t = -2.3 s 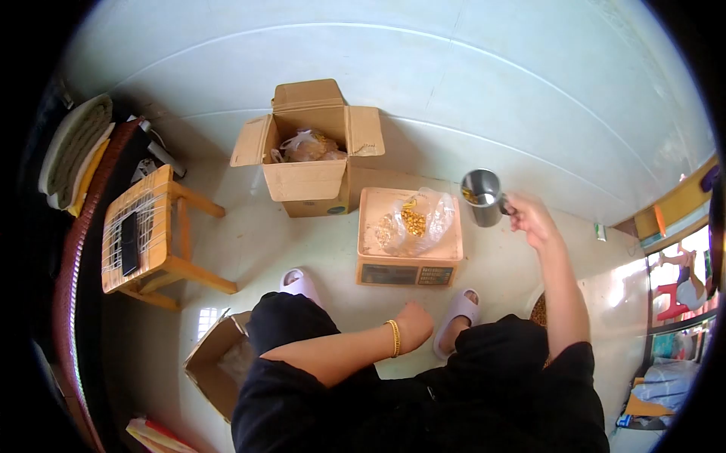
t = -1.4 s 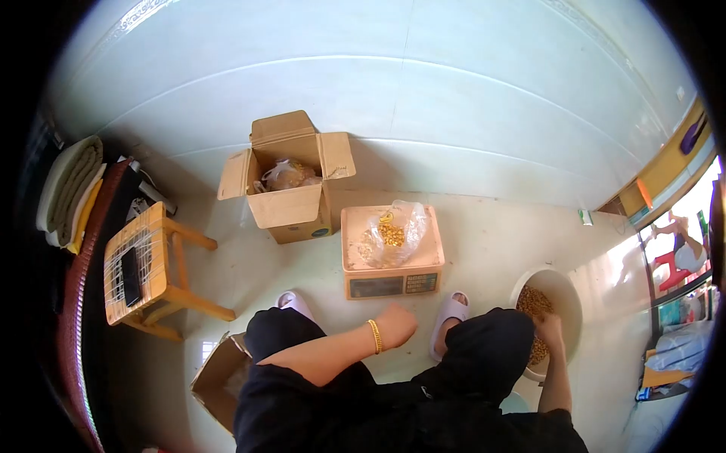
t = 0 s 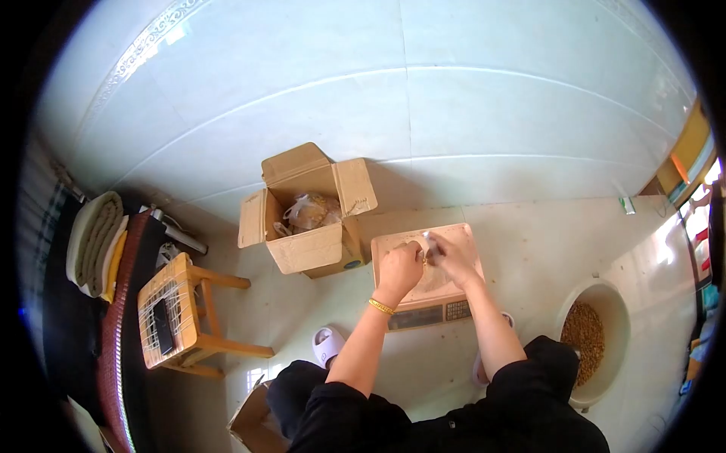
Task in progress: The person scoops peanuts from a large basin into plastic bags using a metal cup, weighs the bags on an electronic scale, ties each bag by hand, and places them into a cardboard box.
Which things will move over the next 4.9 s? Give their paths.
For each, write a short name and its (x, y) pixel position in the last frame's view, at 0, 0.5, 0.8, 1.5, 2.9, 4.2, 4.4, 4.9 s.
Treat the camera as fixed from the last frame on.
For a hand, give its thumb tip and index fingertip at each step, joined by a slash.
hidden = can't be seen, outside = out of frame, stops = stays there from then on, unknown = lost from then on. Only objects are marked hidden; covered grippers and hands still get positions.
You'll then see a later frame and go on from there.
clear plastic bag of peanuts: (427, 263) (425, 276) stops
left hand: (418, 254)/(417, 255) (415, 263)/(420, 259) (419, 256)/(420, 249) (422, 261)/(428, 265) (421, 270)/(426, 258) (420, 275)/(423, 271) (422, 275)/(424, 272) (407, 275)/(407, 268)
right hand: (430, 252)/(425, 246) (421, 258)/(421, 270) (432, 254)/(428, 260) (434, 264)/(431, 260) (425, 268)/(423, 271) (430, 278)/(425, 279) (429, 274)/(428, 270) (435, 272)/(436, 267)

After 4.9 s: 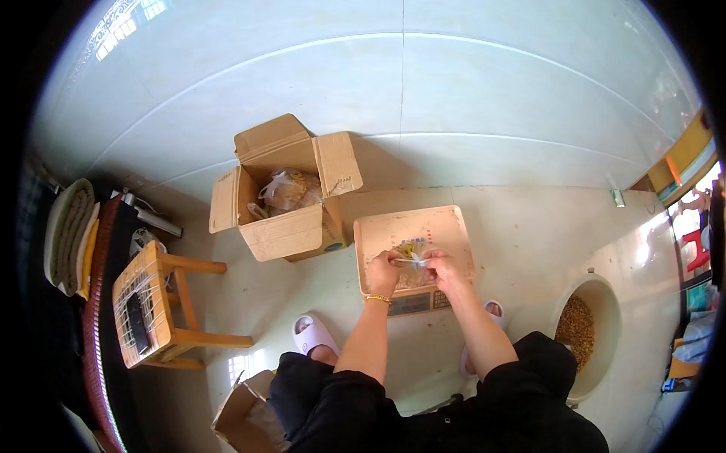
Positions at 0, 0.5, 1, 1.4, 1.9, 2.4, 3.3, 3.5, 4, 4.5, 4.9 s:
clear plastic bag of peanuts: (413, 264) (421, 263) (321, 156) (294, 191) (287, 194) stops
left hand: (394, 262)/(394, 254) (413, 266)/(411, 255) (292, 142)/(290, 131) (285, 187)/(287, 184) (247, 206)/(247, 198) (250, 234)/(255, 240) (272, 253)/(274, 258) (282, 287)/(283, 284) (230, 417)/(222, 413) (276, 415)/(274, 414) (277, 407)/(278, 407)
right hand: (424, 260)/(426, 254) (441, 262)/(438, 258) (422, 265)/(419, 262) (421, 272)/(417, 271) (407, 280)/(404, 280) (363, 260)/(364, 261) (347, 311)/(344, 312) (352, 352)/(352, 349) (619, 387)/(629, 382) (494, 415)/(504, 407) (490, 402)/(497, 396)

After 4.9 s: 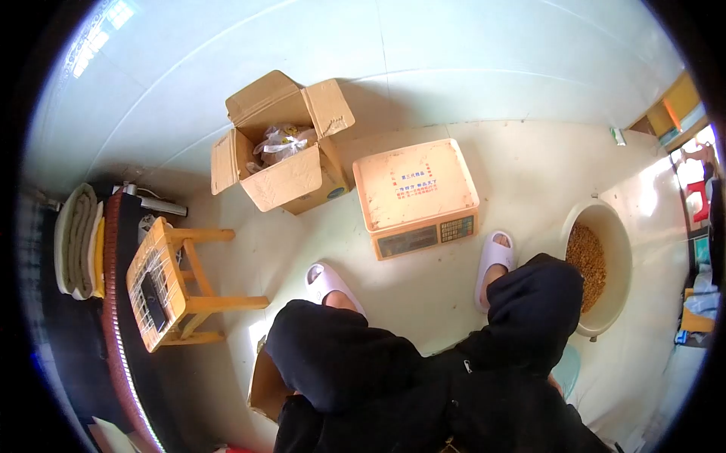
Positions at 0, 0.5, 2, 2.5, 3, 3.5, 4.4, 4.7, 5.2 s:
clear plastic bag: hidden hidden (208, 371) (420, 215) (452, 181) (443, 221) (427, 215) (420, 221) (441, 212)
left hand: (297, 362)/(299, 362) (296, 365)/(299, 365) (167, 382)/(174, 359) (370, 178)/(379, 170) (387, 212)/(388, 203) (404, 245)/(427, 231) (381, 222)/(370, 230) (407, 218)/(395, 231) (427, 251)/(417, 252)
right hand: (508, 338)/(514, 332) (505, 340)/(508, 336) (605, 344)/(601, 346) (451, 221)/(447, 165) (487, 179)/(478, 161) (462, 182)/(468, 122) (499, 171)/(488, 148) (430, 228)/(420, 218) (411, 232)/(400, 227)

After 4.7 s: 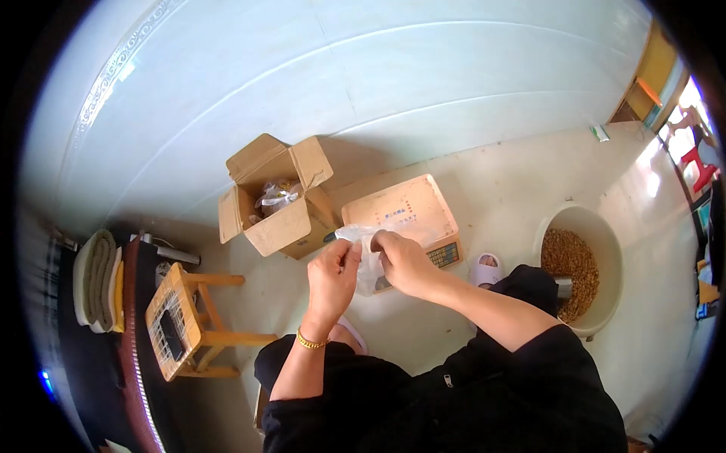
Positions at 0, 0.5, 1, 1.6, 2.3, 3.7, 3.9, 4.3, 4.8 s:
metal cup with handle: (564, 288) (564, 288) (564, 288) (564, 288) (564, 288) (556, 274) (582, 260) (552, 287) (555, 278)
clear plastic bag: (374, 249) (388, 240) (400, 265) (391, 226) (421, 239) (405, 237) (410, 235) (417, 233) (419, 233)
left hand: (358, 248)/(352, 259) (374, 271)/(367, 273) (345, 253)/(354, 265) (328, 247)/(335, 233) (352, 231)/(354, 216) (374, 232)/(372, 217) (375, 232)/(372, 217) (382, 230)/(379, 215) (383, 230)/(382, 215)
right hand: (386, 255)/(378, 248) (369, 259)/(362, 256) (391, 273)/(391, 262) (386, 250)/(394, 216) (550, 155)/(516, 143) (544, 294)/(556, 291) (576, 278)/(587, 267) (553, 292)/(564, 288) (568, 284)/(563, 287)

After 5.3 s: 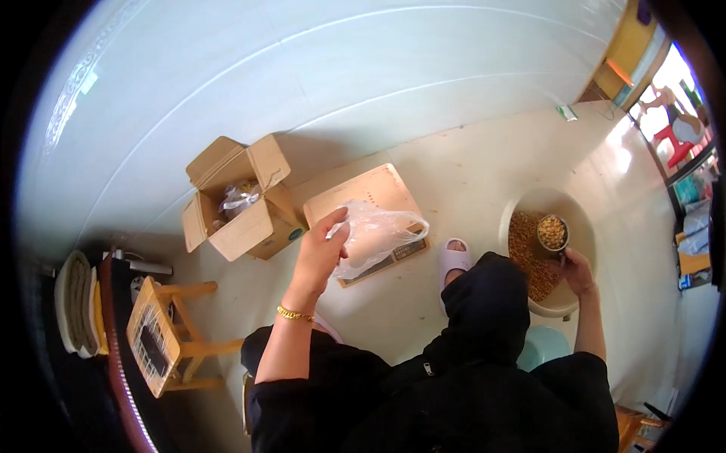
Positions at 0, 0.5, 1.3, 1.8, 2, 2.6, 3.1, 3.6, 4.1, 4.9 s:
metal cup with handle: (551, 237) (410, 206) (379, 195) (372, 190) (369, 188) (364, 189) (366, 200) (429, 168) (557, 245) (545, 258)
clear plastic bag: (372, 237) (366, 228) (367, 204) (359, 213) (357, 215) (355, 214) (355, 215) (368, 207) stops
left hand: (346, 228)/(343, 213) (341, 211)/(348, 202) (339, 213)/(348, 210) (342, 226)/(332, 210) stops
right hand: (567, 248)/(565, 260) (451, 194)/(457, 212) (375, 197)/(385, 194) (371, 207)/(377, 202) (373, 209)/(377, 205) (373, 210)/(377, 202) (371, 204)/(379, 204) (477, 157)/(474, 173) (553, 249)/(561, 249) (558, 264)/(551, 262)

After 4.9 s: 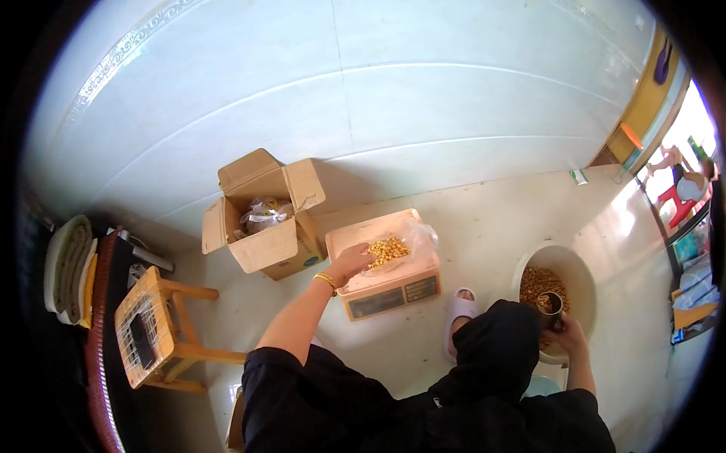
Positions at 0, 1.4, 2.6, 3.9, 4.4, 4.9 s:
metal cup with handle: (550, 309) (403, 233) (393, 226) (393, 223) (391, 229) (396, 211)
clear plastic bag: (394, 249) (379, 251) stops
left hand: (375, 255)/(371, 254) (358, 231)/(366, 243) (357, 228)/(361, 238) (413, 350)/(410, 348) (408, 347)/(407, 345) (411, 340)/(410, 339)
right hand: (562, 315)/(555, 313) (399, 237)/(412, 235) (387, 236)/(402, 233) (390, 239)/(401, 230) (395, 226)/(406, 230) (402, 212)/(414, 216)

